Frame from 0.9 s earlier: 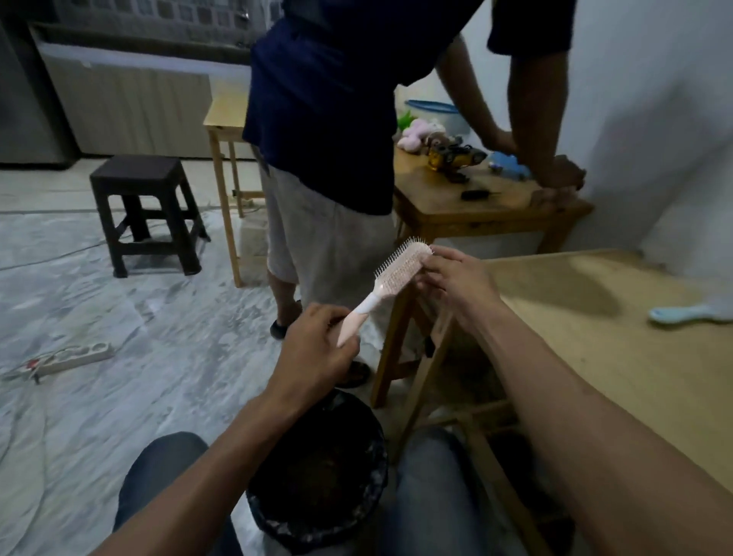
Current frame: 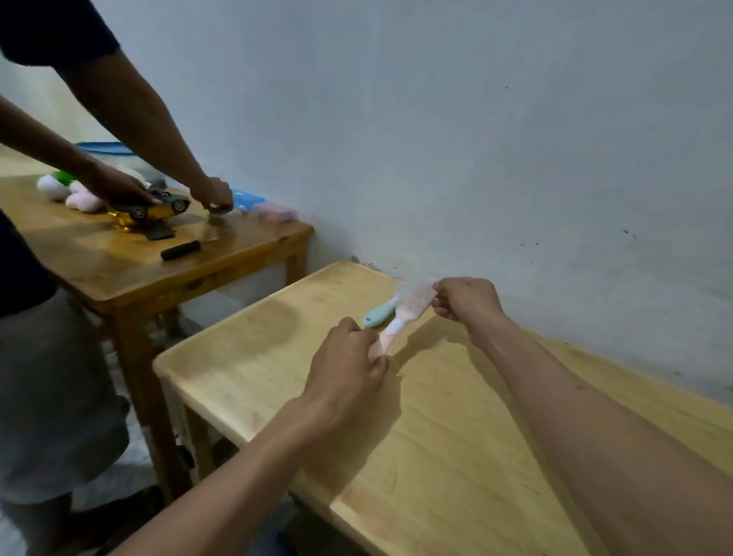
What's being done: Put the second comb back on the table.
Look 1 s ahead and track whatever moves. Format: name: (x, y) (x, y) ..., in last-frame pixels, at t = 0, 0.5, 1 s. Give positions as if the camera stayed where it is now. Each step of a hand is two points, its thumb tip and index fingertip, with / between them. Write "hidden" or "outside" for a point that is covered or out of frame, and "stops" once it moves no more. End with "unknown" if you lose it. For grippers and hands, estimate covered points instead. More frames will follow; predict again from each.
pink hairbrush: (401, 318) (433, 317) (436, 313)
left hand: (387, 353)/(378, 350) (432, 333)/(418, 330) (435, 326)/(423, 324)
right hand: (434, 289)/(432, 295) (468, 300)/(459, 296) (470, 297)/(467, 293)

